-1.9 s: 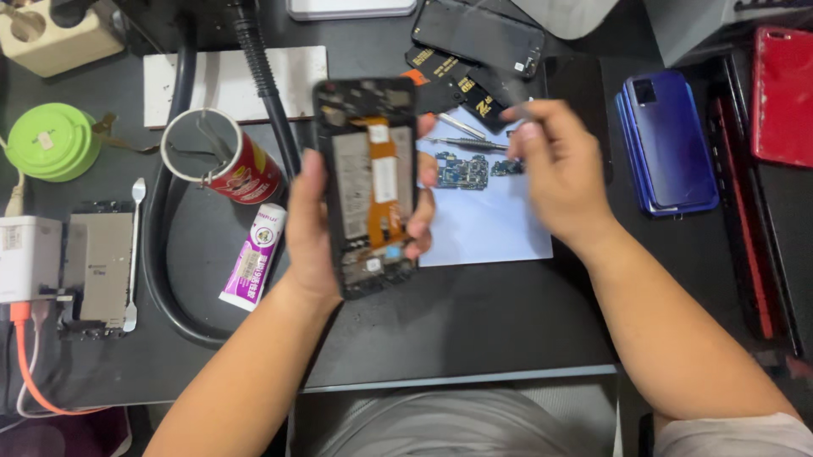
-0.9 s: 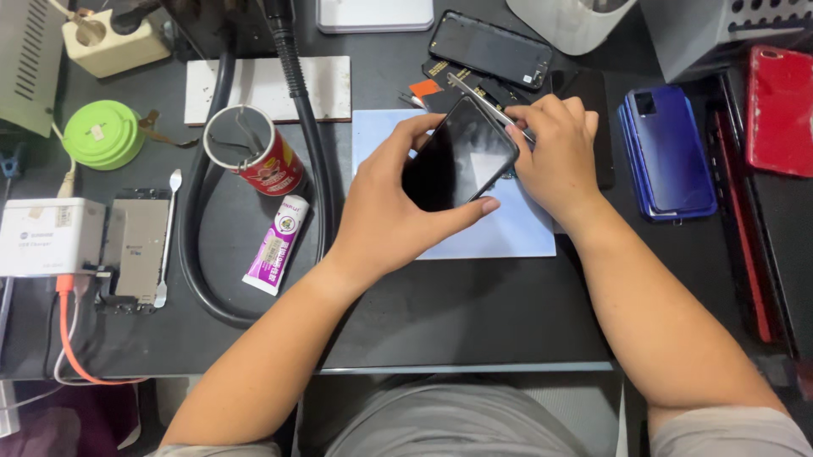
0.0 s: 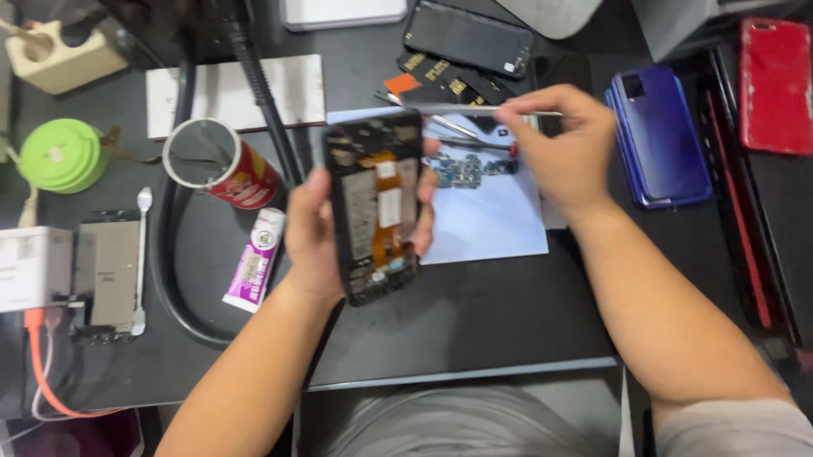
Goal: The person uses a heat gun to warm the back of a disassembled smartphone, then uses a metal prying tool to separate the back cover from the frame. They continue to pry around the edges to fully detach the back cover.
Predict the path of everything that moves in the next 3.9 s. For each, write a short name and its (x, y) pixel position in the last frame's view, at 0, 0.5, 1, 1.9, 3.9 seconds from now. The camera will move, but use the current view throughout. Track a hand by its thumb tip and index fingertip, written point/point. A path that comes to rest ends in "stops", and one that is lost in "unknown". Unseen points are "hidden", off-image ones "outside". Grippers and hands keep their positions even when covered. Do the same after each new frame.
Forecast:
disassembled black smartphone: (376, 207) (349, 190) (372, 202) (346, 212) (416, 214)
flat metal prying tool: (473, 110) (405, 140) stops
orange plastic card: (403, 84) (405, 106) (388, 104) (461, 106) (390, 113)
black heat gun with hose: (235, 20) (235, 20) (235, 20) (235, 20) (206, 1)
left hand: (311, 167)/(429, 148) (320, 137)/(358, 140) (399, 179)/(371, 143) (276, 151)/(395, 143) outside/(186, 2)
right hand: (502, 113)/(515, 109) (455, 121)/(469, 100) (417, 126)/(424, 105) (485, 123)/(504, 98) (438, 230)/(426, 173)

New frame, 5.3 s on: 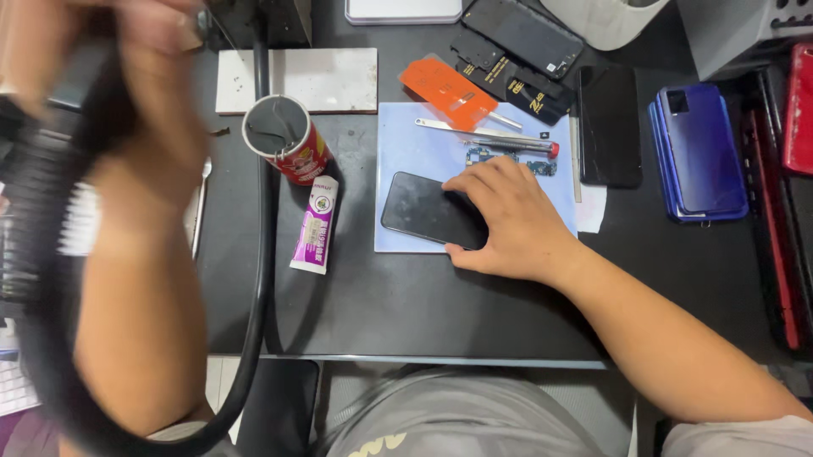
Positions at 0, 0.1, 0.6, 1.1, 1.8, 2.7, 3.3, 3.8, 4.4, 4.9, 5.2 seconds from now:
disassembled black smartphone: (436, 211) (450, 213) (450, 213) (450, 213) (450, 213) (457, 205) (448, 214) (442, 210) (463, 211) (426, 203) (426, 203)
black heat gun with hose: (95, 83) (205, 73) (303, 113) (322, 55) (329, 173) (357, 132) (340, 161) (315, 171) (421, 214) (525, 182) (532, 138)
left hand: (157, 68)/(145, 41) (261, 88)/(232, 40) (384, 173)/outside (396, 318)/(305, 220) (233, 146)/(273, 172) (334, 47)/(327, 117) (325, 72)/(311, 138) (303, 80)/(287, 147) (451, 149)/(418, 201) (587, 153)/(532, 197) (594, 104)/(542, 154)
right hand: (452, 250)/(448, 187) (444, 233)/(453, 162) (378, 97)/(338, 70) (416, 35)/(376, 12) (530, 159)/(554, 143) (495, 245)/(496, 175) (497, 249)/(504, 174) (496, 247)/(498, 170) (506, 252)/(503, 167) (556, 184)/(582, 160) (569, 145)/(605, 159)

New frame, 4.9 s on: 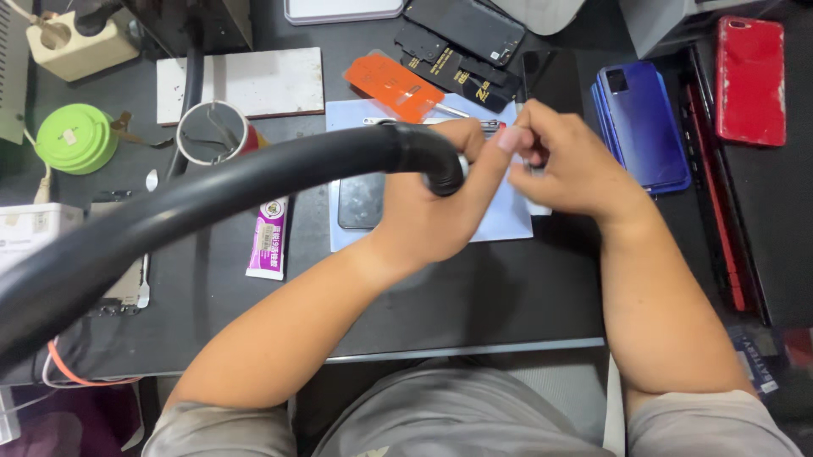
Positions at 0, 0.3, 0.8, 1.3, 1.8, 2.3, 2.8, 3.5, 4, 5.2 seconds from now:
black heat gun with hose: (445, 171) (446, 130) (303, 156) (289, 231) (428, 222) (440, 140) (312, 152) (300, 227) (433, 212) (273, 186)
left hand: (510, 139)/(466, 186) (511, 91)/(471, 143) (315, 90)/(294, 152) (261, 179)/(258, 235) (468, 180)/(436, 232) (496, 97)/(463, 150) (311, 78)/(300, 140) (292, 173)/(280, 227) (467, 170)/(432, 221) (256, 123)/(242, 179)
right hand: (505, 173)/(526, 148) (514, 133)/(549, 145) (509, 137)/(541, 146) (504, 137)/(536, 147) (507, 130)/(534, 131) (507, 131)/(534, 131) (501, 133)/(531, 133) stops

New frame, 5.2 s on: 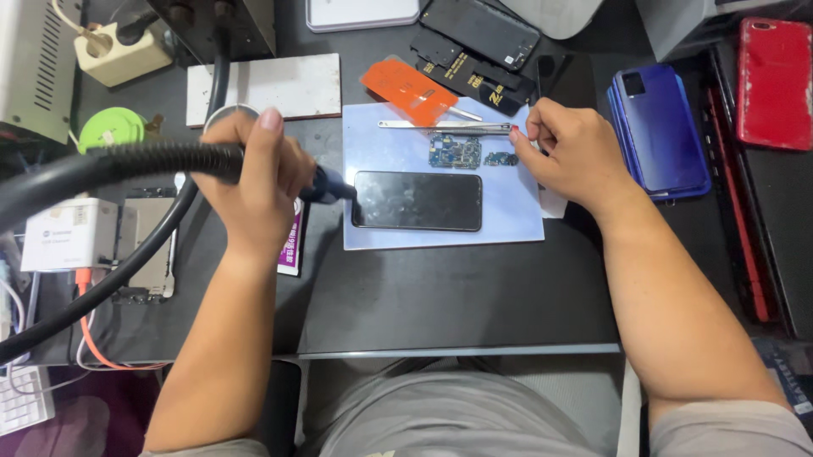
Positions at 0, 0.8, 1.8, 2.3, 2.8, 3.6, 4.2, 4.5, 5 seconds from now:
black heat gun with hose: (286, 176) (396, 211) (329, 155) (266, 219) (371, 227) (441, 155) (324, 163) (282, 185) (312, 226)
left hand: (272, 117)/(259, 169) (406, 166)/(384, 214) (324, 96)/(314, 145) (243, 168)/(241, 223) (380, 186)/(362, 233) (493, 113)/(459, 162) (323, 105)/(310, 156) (266, 128)/(257, 186) (305, 181)/(295, 228)

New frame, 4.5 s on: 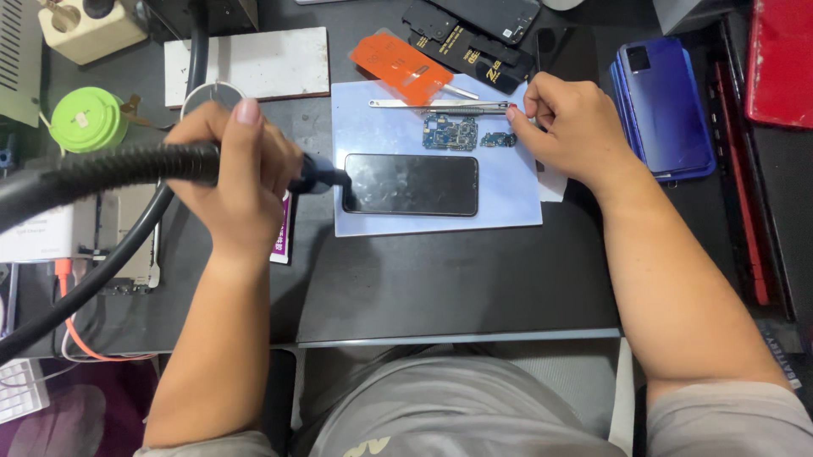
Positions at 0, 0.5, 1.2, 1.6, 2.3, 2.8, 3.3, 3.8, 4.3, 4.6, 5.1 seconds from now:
black heat gun with hose: (269, 169) (303, 214) (449, 178) (413, 147) (303, 209) (436, 178) (386, 148) (288, 211) (433, 215) (454, 166) (369, 158)
left hand: (248, 106)/(242, 170) (293, 165)/(284, 216) (511, 132)/(464, 183) (450, 93)/(422, 147) (288, 157)/(280, 208) (476, 131)/(439, 181) (405, 94)/(384, 145) (263, 158)/(259, 210) (464, 172)/(434, 222) (494, 117)/(460, 172) (378, 100)/(362, 151)

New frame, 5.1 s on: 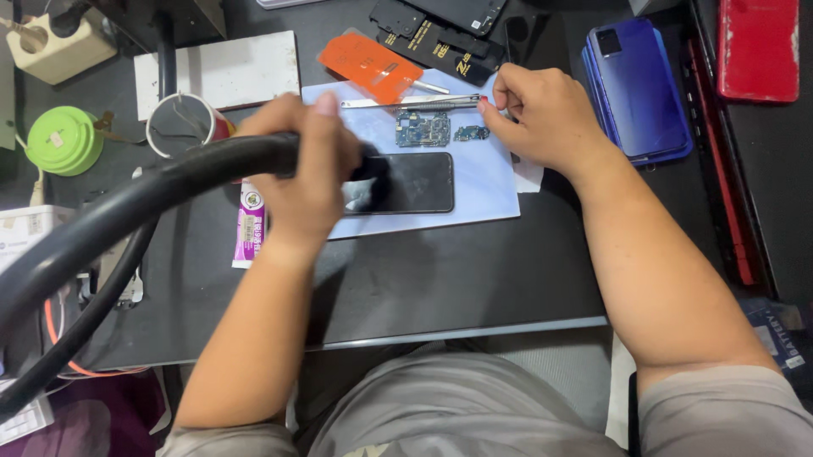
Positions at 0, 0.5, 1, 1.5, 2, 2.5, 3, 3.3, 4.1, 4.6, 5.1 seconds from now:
disassembled black smartphone: (396, 183) (396, 183) (396, 183) (396, 183) (396, 183) (396, 183) (384, 183) (414, 182) (398, 183) stops
black heat gun with hose: (328, 160) (239, 202) (335, 222) (411, 151) (303, 153) (243, 201) (311, 215) (353, 188) (247, 224) (396, 194) (358, 143)
left hand: (329, 102)/(321, 154) (202, 154)/(212, 209) (334, 181)/(329, 225) (448, 98)/(420, 154) (294, 93)/(288, 149) (217, 149)/(220, 207) (304, 169)/(302, 218) (366, 134)/(353, 191) (217, 175)/(223, 229) (419, 146)/(398, 198) (372, 84)/(365, 137)
right hand: (480, 107)/(507, 107) (477, 110)/(504, 108) (477, 111)/(504, 109) (478, 111)/(502, 109) (478, 112)/(504, 110) (467, 125)/(494, 111) (442, 216)/(428, 146) (452, 214)/(437, 137) (455, 152)/(480, 81) (464, 124)/(490, 77) (467, 119)/(491, 77)

